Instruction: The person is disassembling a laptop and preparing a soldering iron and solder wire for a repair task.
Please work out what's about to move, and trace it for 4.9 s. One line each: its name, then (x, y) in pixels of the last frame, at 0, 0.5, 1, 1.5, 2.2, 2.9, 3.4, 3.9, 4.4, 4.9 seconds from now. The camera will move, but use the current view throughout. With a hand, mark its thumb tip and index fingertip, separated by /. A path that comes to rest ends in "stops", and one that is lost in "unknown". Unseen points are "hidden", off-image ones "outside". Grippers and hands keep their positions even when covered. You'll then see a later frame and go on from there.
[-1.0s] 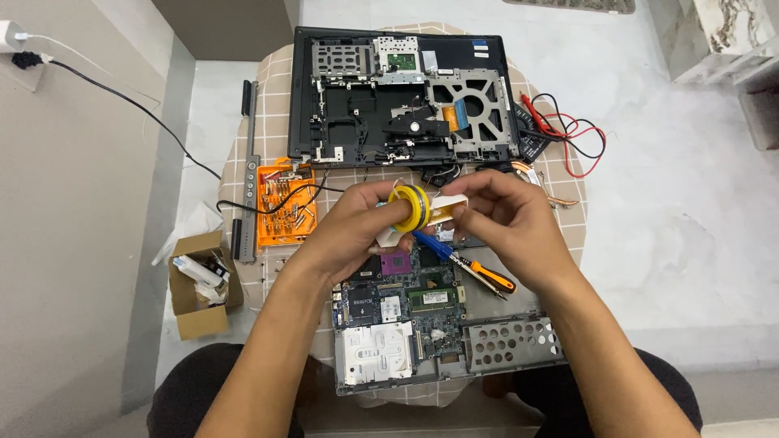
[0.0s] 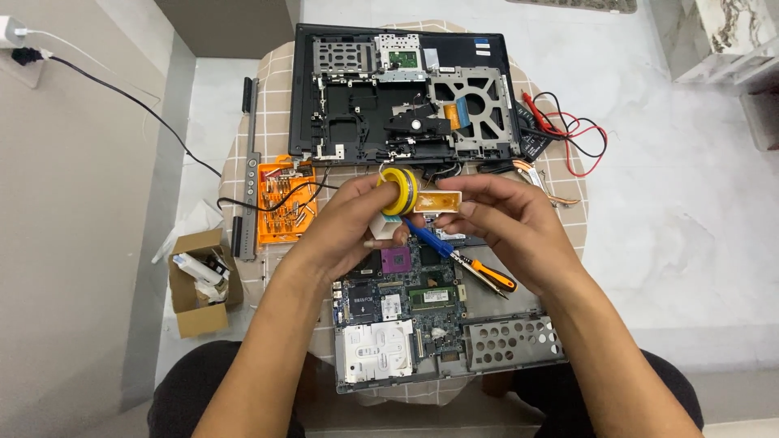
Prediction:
yellow solder wire spool: (398, 191) (362, 163) (386, 195) (396, 210) (397, 214) (405, 225) (354, 177) (321, 181) (341, 147) (345, 142)
white printed rosin box sleeve: (386, 227) (383, 196) (408, 186) (409, 188) (410, 172) (422, 189) (448, 181) (479, 165) (474, 169) (437, 190)
small white tray of amber rosin: (438, 202) (452, 194) (438, 192) (448, 190) (456, 188) (453, 195) (475, 186) (506, 174) (502, 178) (466, 190)
left hand: (407, 180)/(420, 191) (372, 154)/(409, 171) (398, 202)/(417, 167) (401, 216)/(426, 179) (403, 220)/(422, 191) (416, 231)/(436, 202) (360, 184)/(344, 154) (317, 182)/(313, 162) (327, 145)/(327, 138) (451, 218)/(456, 166)
right hand: (461, 210)/(441, 185) (473, 204)/(460, 176) (460, 200)/(446, 178) (479, 190)/(457, 179) (481, 195)/(460, 172) (464, 209)/(450, 180) (483, 202)/(472, 171) (510, 189)/(505, 158) (506, 196)/(500, 163) (473, 203)/(465, 169)

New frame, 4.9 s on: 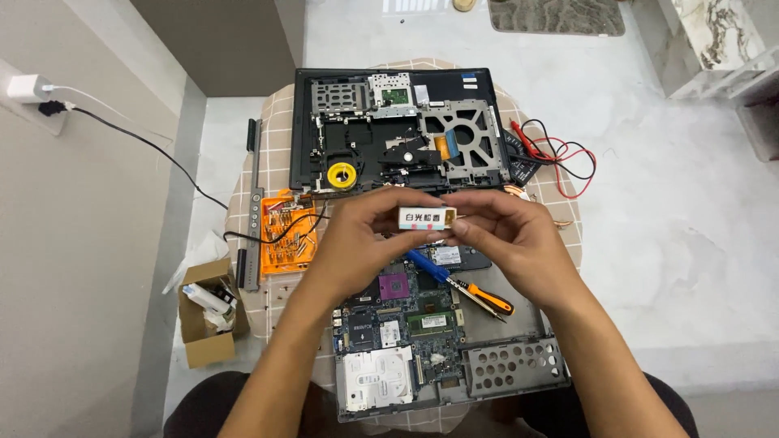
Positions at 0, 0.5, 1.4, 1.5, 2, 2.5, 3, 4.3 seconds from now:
white printed rosin box sleeve: (422, 219) (426, 222) (240, 222) (240, 219) (256, 214) stops
long grey laptop hinge cover strip: (253, 204) (253, 204) (253, 204) (253, 204) (267, 209) stops
blue soldering iron: (441, 275) (441, 275) (441, 275) (441, 275) (441, 275) (441, 275) (441, 275) (428, 263)
left hand: (435, 245)/(437, 198) (443, 241)/(444, 202) (230, 225)/(230, 216) (237, 222)/(236, 216) (247, 214)/(249, 209) (260, 219)/(255, 210) (257, 229)/(251, 216) (392, 238)/(374, 262)
right hand: (457, 230)/(449, 198) (451, 233)/(448, 200) (447, 240)/(436, 218) (446, 238)/(435, 218) (451, 234)/(440, 214) (451, 231)/(440, 214) (451, 233)/(441, 212) (426, 271)/(434, 263)

